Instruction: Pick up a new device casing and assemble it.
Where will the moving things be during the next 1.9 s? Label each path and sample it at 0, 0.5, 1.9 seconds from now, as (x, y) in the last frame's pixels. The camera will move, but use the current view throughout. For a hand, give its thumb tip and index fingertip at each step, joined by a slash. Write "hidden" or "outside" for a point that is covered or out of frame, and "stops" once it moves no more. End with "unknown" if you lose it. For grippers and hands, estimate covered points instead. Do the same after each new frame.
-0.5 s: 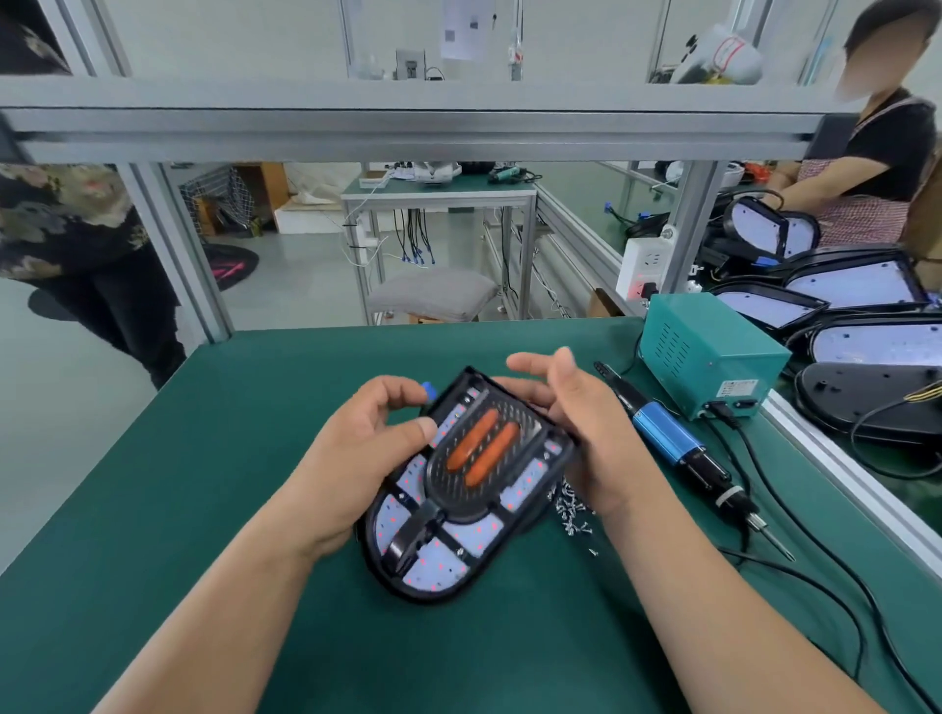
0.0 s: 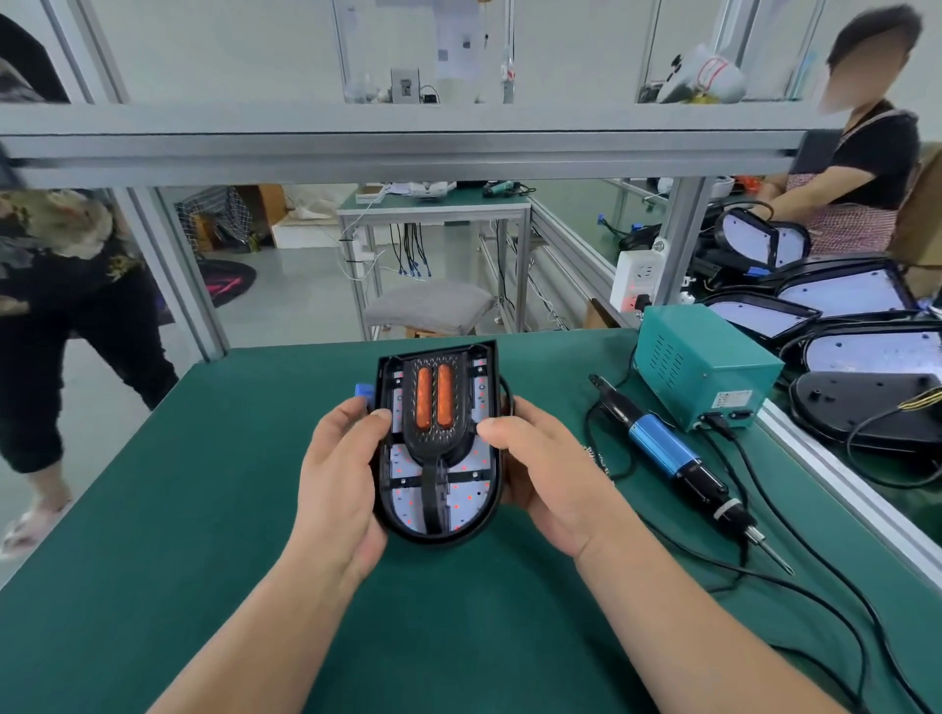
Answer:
black device casing with orange strips: (437, 442) (508, 399) outside
left hand: (382, 418)/(376, 401) (374, 403)/(401, 420) (386, 418)/(404, 442)
right hand: (478, 431)/(458, 414) (553, 379)/(531, 372) outside

